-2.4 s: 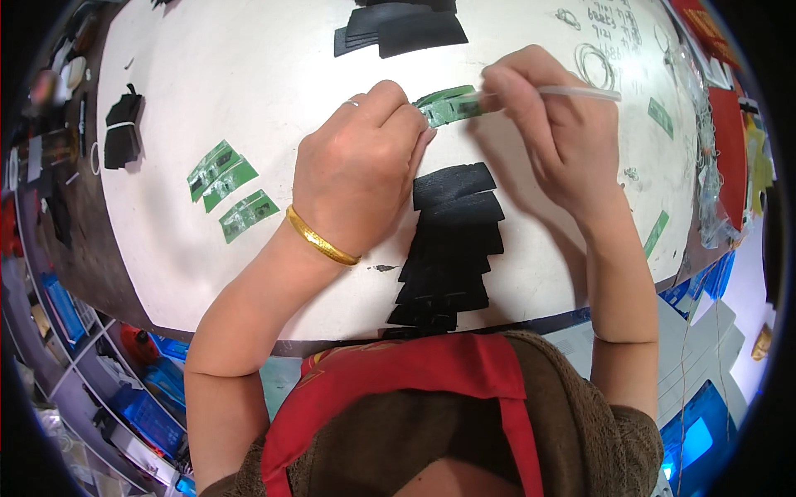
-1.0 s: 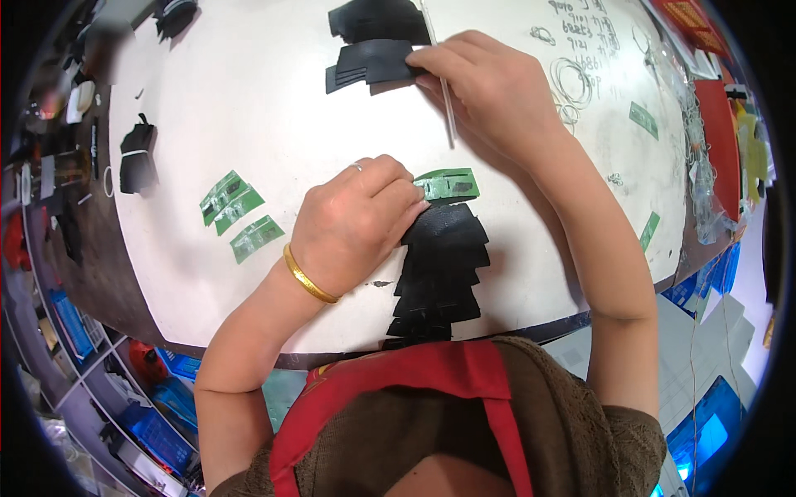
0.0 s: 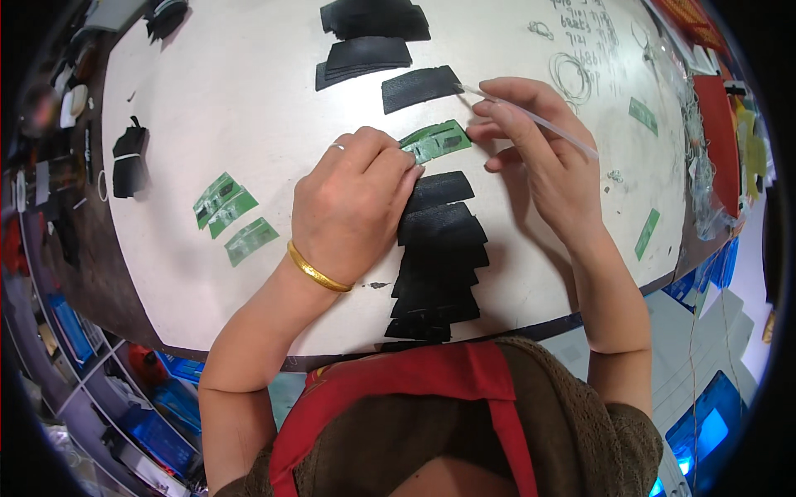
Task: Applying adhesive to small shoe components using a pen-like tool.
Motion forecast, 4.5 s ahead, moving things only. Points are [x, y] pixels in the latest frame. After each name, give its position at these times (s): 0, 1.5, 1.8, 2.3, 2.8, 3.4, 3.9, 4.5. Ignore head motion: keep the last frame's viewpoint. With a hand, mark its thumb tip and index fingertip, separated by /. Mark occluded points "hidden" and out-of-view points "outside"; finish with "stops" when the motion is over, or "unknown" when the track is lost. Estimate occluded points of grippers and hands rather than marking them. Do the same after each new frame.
thin translucent pen tool: [529, 118] [543, 93] [484, 131] [528, 85] [490, 92] [479, 83] [530, 111] [523, 126]
green slotted template: [435, 142] [437, 138] [446, 184] [430, 118] [432, 140] [437, 162] [430, 147] [433, 148]
black leather piece: [420, 88] [420, 88] [422, 118] [424, 116] [426, 113] [433, 146] hidden hidden
left hand: [407, 167]/[406, 157] [408, 164]/[399, 164] [414, 206]/[414, 197] [398, 141]/[396, 130] [397, 157]/[398, 144] [400, 170]/[402, 159] [396, 168]/[395, 154] [400, 176]/[401, 168]
right hand: [497, 99]/[479, 92] [468, 110]/[472, 97] [461, 126]/[455, 111] [503, 72]/[473, 68] [462, 91]/[458, 71] [448, 94]/[454, 76] [509, 92]/[470, 93] [494, 107]/[467, 106]

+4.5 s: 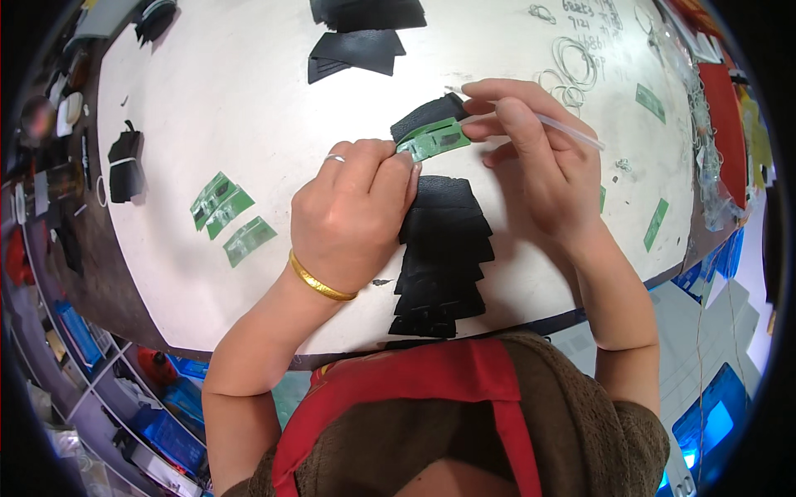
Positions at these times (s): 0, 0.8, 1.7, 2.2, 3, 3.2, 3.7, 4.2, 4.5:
thin translucent pen tool: [529, 116] [518, 103] [511, 134] [512, 82] [550, 105] [546, 103] [536, 117] [523, 134] [474, 69]
green slotted template: [434, 139] [433, 140] [434, 138] [441, 166] [447, 129] [450, 127] [447, 126] [446, 125] [447, 151]
black leather piece: [427, 116] [427, 116] [427, 116] [442, 137] hidden hidden hidden hidden hidden
left hand: [401, 170]/[402, 161] [403, 171]/[402, 162] [404, 169]/[404, 165] [395, 186]/[405, 175] [413, 143]/[409, 134] [414, 144]/[410, 136] [410, 142]/[411, 134] [410, 142]/[411, 136] [411, 167]/[409, 160]
right hand: [498, 96]/[468, 95] [477, 99]/[464, 120] [441, 145]/[457, 141] [485, 66]/[461, 92] [547, 80]/[496, 99] [539, 80]/[496, 91] [476, 109]/[470, 116] [472, 117]/[482, 122] [427, 64]/[434, 52]

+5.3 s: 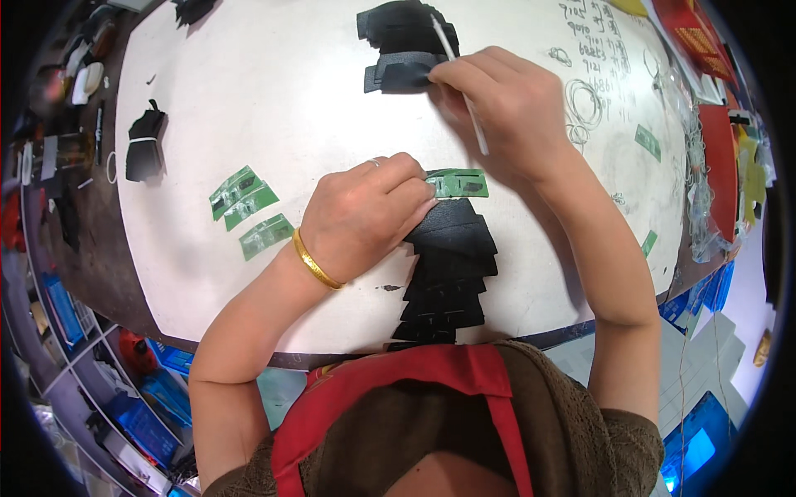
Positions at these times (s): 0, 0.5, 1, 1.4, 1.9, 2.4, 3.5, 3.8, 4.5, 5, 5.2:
thin translucent pen tool: [461, 84] [547, 131] [529, 93] [479, 93] [486, 120] [503, 118] [514, 176] [544, 122] [461, 123] [513, 109] [491, 123]
green slotted template: [454, 184] [439, 133] [435, 119] [417, 121] [427, 122] [436, 119] [452, 178] [441, 134] [404, 137] [437, 135] [431, 140]
black leather piece: [408, 76] [432, 115] hidden hidden hidden hidden [449, 161] [441, 173] stops
black leather piece: hidden [413, 65] [413, 65] [413, 65] [413, 65] [413, 65] [433, 136] hidden hidden hidden hidden
left hand: [419, 199]/[421, 194] [408, 157]/[410, 147] [408, 143]/[401, 141] [414, 141]/[405, 142] [419, 141]/[407, 144] [420, 141]/[405, 148] [418, 197]/[421, 190] [409, 156]/[411, 146] [405, 162]/[404, 159] [410, 157]/[406, 159] [417, 157]/[411, 156]
right hand: [453, 96]/[452, 86] [511, 113]/[492, 103] [500, 82]/[475, 69] [433, 103]/[435, 111] [435, 118]/[442, 113] [453, 109]/[464, 112] [488, 145]/[483, 137] [511, 104]/[489, 92] [419, 128]/[426, 133] [477, 114]/[469, 121] [441, 126]/[441, 133]

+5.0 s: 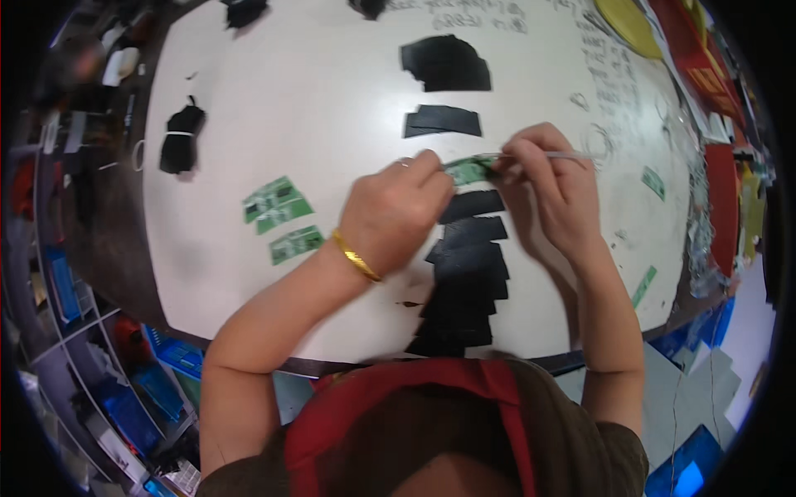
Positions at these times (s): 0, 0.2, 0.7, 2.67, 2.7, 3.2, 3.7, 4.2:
thin translucent pen tool: [541, 154] [521, 165] [529, 186] [557, 156] [554, 159] [526, 166] [525, 183] [538, 97]
green slotted template: [470, 170] [465, 174] [474, 170] [470, 168] [471, 167] [460, 168] [466, 164] [456, 134]
left hand: [443, 187]/[440, 188] [450, 188]/[445, 186] [450, 187]/[443, 192] [440, 186]/[443, 179] [441, 185]/[444, 179] [444, 185]/[440, 186] [442, 188]/[437, 186] [433, 153]/[427, 153]
right hand: [510, 155]/[501, 160] [478, 164]/[476, 169] [481, 178]/[491, 178] [525, 136]/[499, 150] [519, 139]/[495, 151] [471, 164]/[478, 162] [479, 168]/[489, 164] [514, 81]/[488, 99]

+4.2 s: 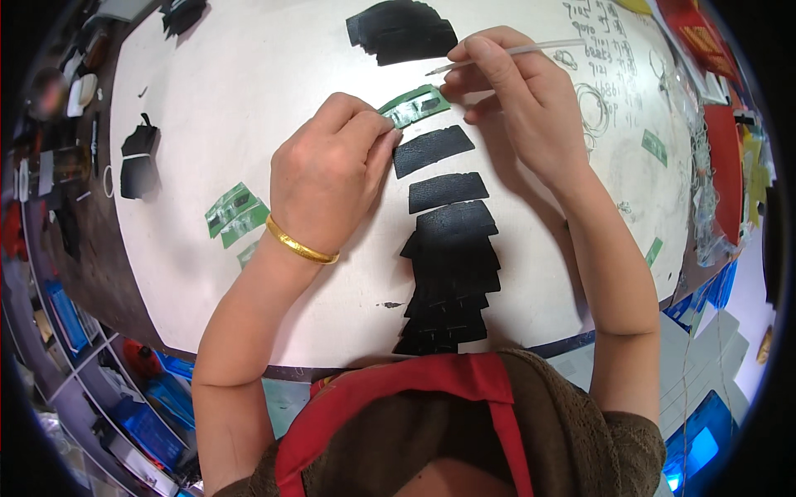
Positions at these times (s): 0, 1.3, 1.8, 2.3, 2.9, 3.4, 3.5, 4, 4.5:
thin translucent pen tool: [505, 52] [444, 95] [479, 78] [472, 116] [537, 107] [458, 170] [472, 166] [541, 148] [472, 157]
green slotted template: [414, 107] [396, 113] [406, 105] [449, 184] [446, 195] [447, 212] [449, 211] [437, 161] [415, 163]
black leather piece: hidden hidden hidden [442, 172] hidden hidden hidden [441, 213] [441, 213]
black leather piece: hidden hidden hidden [420, 122] [433, 164] [433, 164] [429, 166] hidden hidden
black leather piece: hidden hidden hidden [422, 107] [469, 71] [444, 109] stops
left hand: [391, 133]/[383, 133] [390, 129]/[377, 135] [387, 131]/[377, 129] [416, 201]/[414, 196] [411, 212]/[410, 205] [407, 231]/[409, 224] [407, 226]/[411, 219] [404, 182]/[406, 171] [411, 181]/[401, 180]
right hand: [472, 37]/[446, 62] [390, 96]/[407, 94] [417, 91]/[429, 88] [458, 121]/[458, 112] [501, 92]/[498, 77] [466, 181]/[460, 175] [486, 171]/[475, 160] [511, 135]/[491, 114] [418, 159]/[427, 156]

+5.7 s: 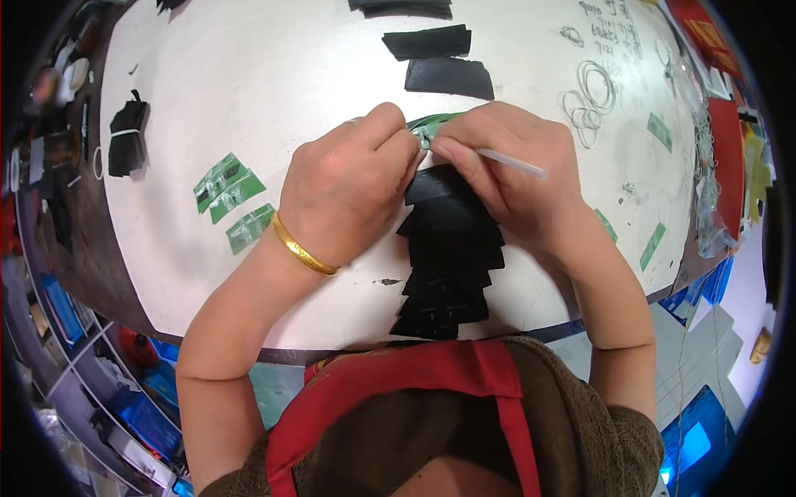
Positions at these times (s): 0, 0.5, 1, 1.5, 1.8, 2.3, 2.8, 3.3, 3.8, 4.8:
thin translucent pen tool: [491, 155] [562, 102] [506, 92] [503, 138] [495, 113] [516, 178] [550, 128] [548, 129] [487, 129] [562, 116]
green slotted template: [433, 129] [443, 133] [449, 164] [456, 177] [472, 184] [482, 214] [447, 136] stops
black leather piece: [449, 78] [449, 78] [436, 85] [437, 120] [435, 106] [440, 143] hidden hidden hidden hidden
black leather piece: hidden hidden hidden hidden [431, 117] [440, 103] stops
left hand: [414, 153]/[397, 159] [406, 152]/[399, 151] [412, 183]/[412, 175] [412, 192]/[418, 182] [432, 190]/[441, 181] [432, 223]/[439, 217] [414, 168]/[411, 163] [417, 172]/[411, 167] [415, 170]/[418, 161] [411, 168]/[408, 168]
right hand: [432, 140]/[441, 137] [496, 100]/[486, 106] [474, 89]/[472, 79] [481, 137]/[475, 121] [472, 105]/[464, 92] [492, 158]/[478, 138] [519, 106]/[493, 83] [515, 105]/[492, 82] [428, 135]/[430, 143] [494, 111]/[495, 124]

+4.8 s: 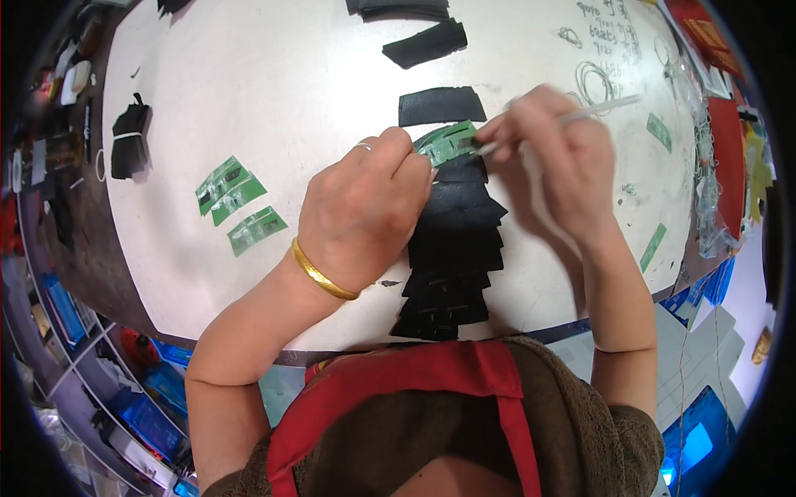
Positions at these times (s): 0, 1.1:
thin translucent pen tool: [562, 119] [489, 97]
green slotted template: [445, 143] [421, 111]
left hand: [413, 171]/[409, 172] [419, 128]/[407, 128]
right hand: [495, 115]/[496, 127] [429, 91]/[440, 99]

